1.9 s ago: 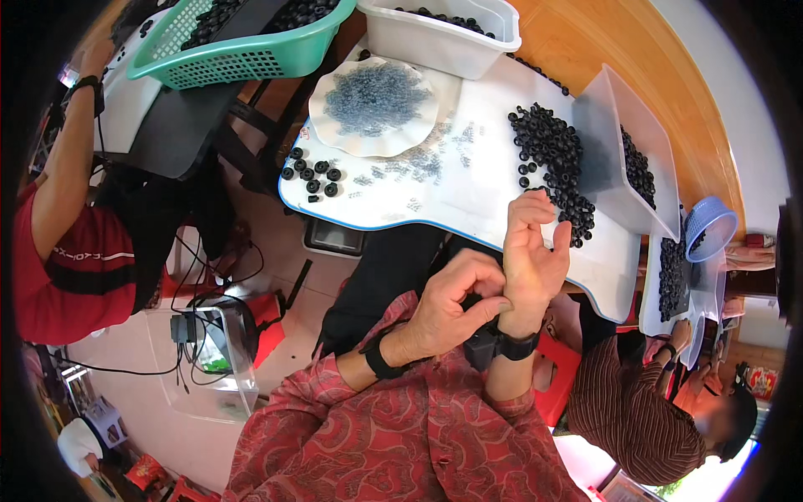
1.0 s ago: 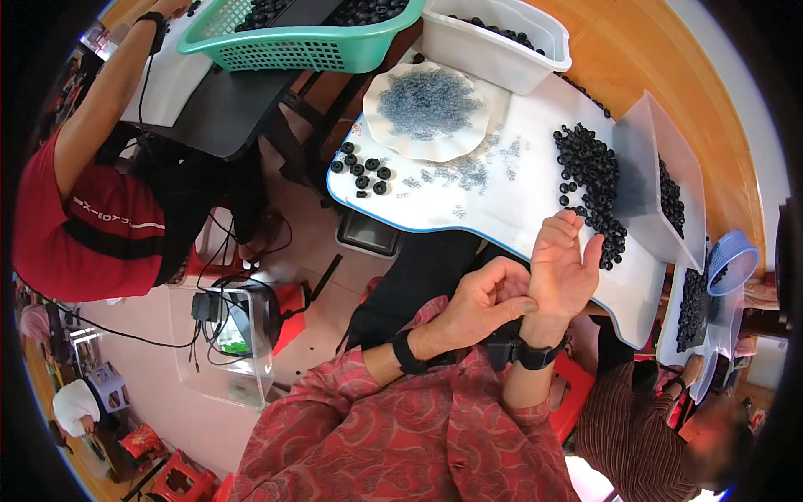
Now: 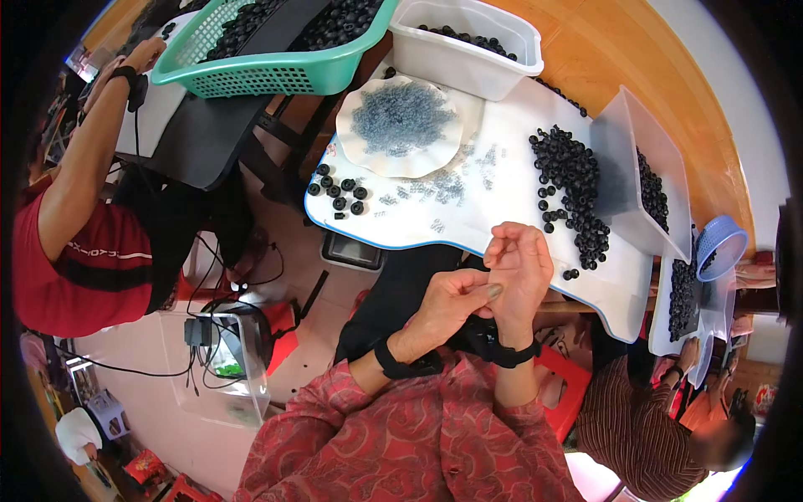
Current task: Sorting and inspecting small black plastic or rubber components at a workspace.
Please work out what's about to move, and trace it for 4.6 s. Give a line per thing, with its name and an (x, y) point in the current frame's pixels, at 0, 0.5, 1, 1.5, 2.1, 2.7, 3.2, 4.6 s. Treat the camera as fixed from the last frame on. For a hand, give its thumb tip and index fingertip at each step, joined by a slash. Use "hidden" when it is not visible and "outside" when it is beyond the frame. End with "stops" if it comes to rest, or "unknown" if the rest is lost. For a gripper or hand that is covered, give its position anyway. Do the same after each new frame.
left hand: (494, 287)/(501, 285) (471, 263)/(475, 260) (468, 262)/(473, 260) unknown
right hand: (533, 230)/(510, 230) (502, 206)/(499, 185) (503, 197)/(501, 187) (503, 191)/(504, 186) (507, 193)/(504, 184) (501, 193)/(504, 192) (515, 205)/(519, 204) (507, 212)/(512, 210)

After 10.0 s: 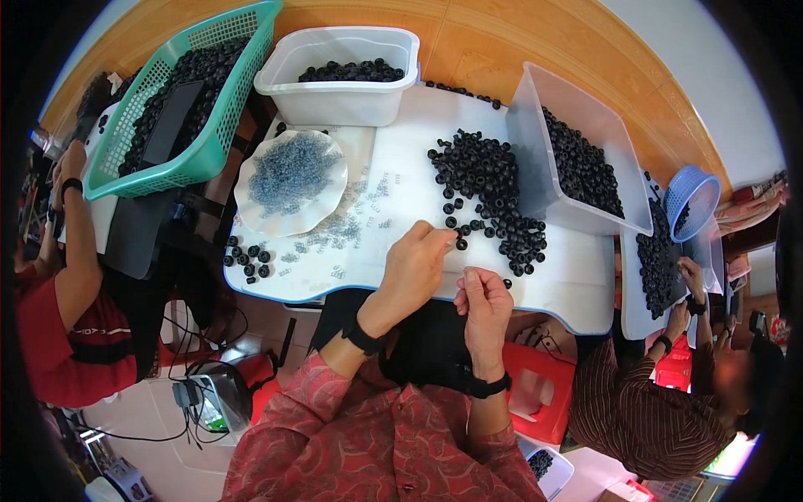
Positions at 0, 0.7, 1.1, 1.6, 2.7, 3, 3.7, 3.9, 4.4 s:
black round plastic cap: (457, 233) (447, 239) (443, 242) (421, 270) (410, 286) (412, 290) (413, 293) (417, 291) (413, 285)
small metal spring: hidden hidden (460, 271) (443, 275) (413, 290) hidden hidden hidden hidden
left hand: (445, 246)/(454, 240) (455, 242)/(453, 229) (441, 246)/(447, 233) (408, 265)/(427, 256) (400, 280)/(415, 277) (402, 283)/(417, 282) (403, 285)/(420, 283) (408, 290)/(420, 283) (405, 284)/(415, 276)
right hand: (471, 272)/(463, 275) (469, 272)/(465, 272) (467, 273)/(465, 272) (450, 280)/(450, 276) (420, 293)/(421, 290) (419, 295)/(420, 294) (423, 292)/(423, 292) (421, 291)/(424, 290) (488, 244)/(489, 237)

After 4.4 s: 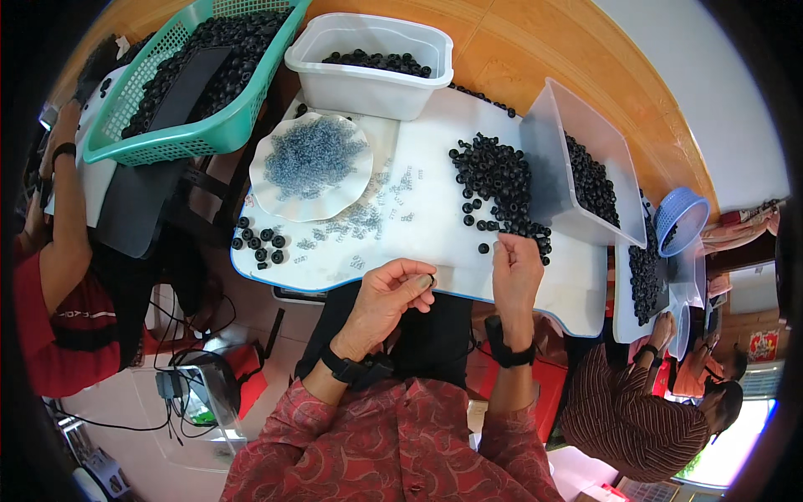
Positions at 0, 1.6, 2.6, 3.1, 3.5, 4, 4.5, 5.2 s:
small black plastic insert: hidden (448, 274) (440, 277) (439, 278) (438, 278) (437, 279) (438, 281) (434, 286)
right hand: (500, 245)/(501, 239) (454, 281)/(456, 270) (444, 286)/(443, 275) (444, 284)/(443, 278) (442, 285)/(444, 278) (444, 285)/(446, 280) (442, 287)/(447, 282) (437, 292)/(437, 279)

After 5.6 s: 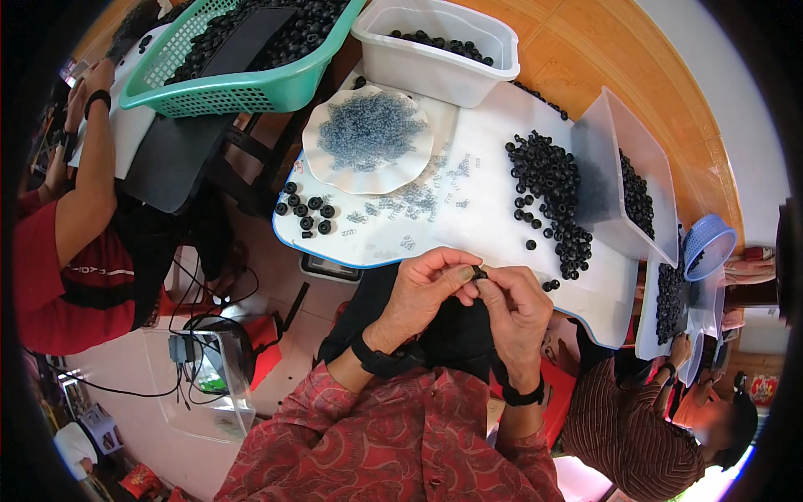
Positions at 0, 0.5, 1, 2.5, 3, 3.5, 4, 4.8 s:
black round plastic cap: (477, 272) (476, 272) hidden hidden hidden (475, 223) (474, 211) hidden
left hand: (466, 270)/(477, 262) (467, 270)/(476, 262) (472, 244)/(476, 242) (479, 242)/(482, 224) (479, 242)/(483, 218) (475, 230)/(483, 218) (476, 217)/(477, 209) (475, 110)/(471, 115)
right hand: (484, 283)/(489, 269) (484, 282)/(489, 269) (481, 255)/(485, 249) (475, 228)/(466, 195) (474, 228)/(471, 192) (500, 233)/(508, 219) (495, 234)/(502, 221) (494, 235)/(501, 221)

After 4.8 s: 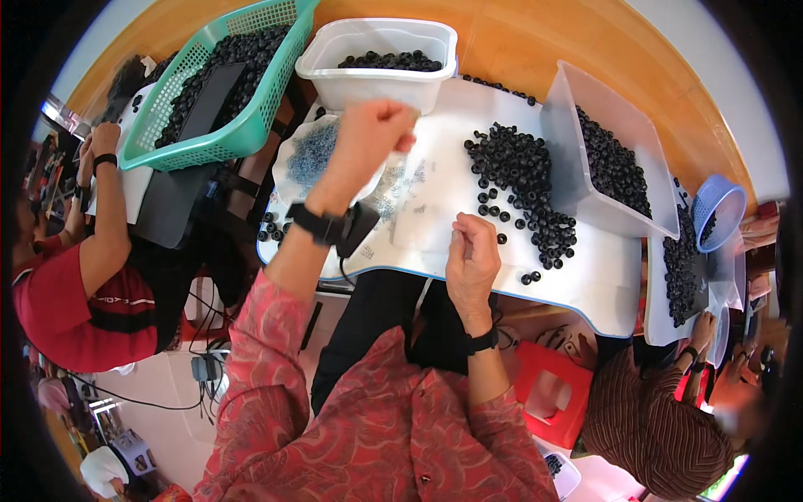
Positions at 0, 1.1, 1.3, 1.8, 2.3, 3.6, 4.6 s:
black round plastic cap: (483, 210) (483, 210) (483, 210) (483, 210) (481, 209) (450, 246) (443, 251)
small metal spring: hidden hidden (427, 221) (464, 242) (486, 257) (475, 257) (448, 252)
left hand: (412, 117)/(412, 122) (401, 205)/(401, 200) (419, 220)/(421, 211) (462, 244)/(466, 233) (473, 217)/(475, 206) (438, 244)/(452, 234) (432, 249)/(446, 242)
right hand: (461, 234)/(463, 219) (449, 243)/(450, 229) (450, 242)/(451, 229) (467, 254)/(468, 245) (489, 263)/(494, 255) (478, 266)/(481, 254) (450, 262)/(453, 249)

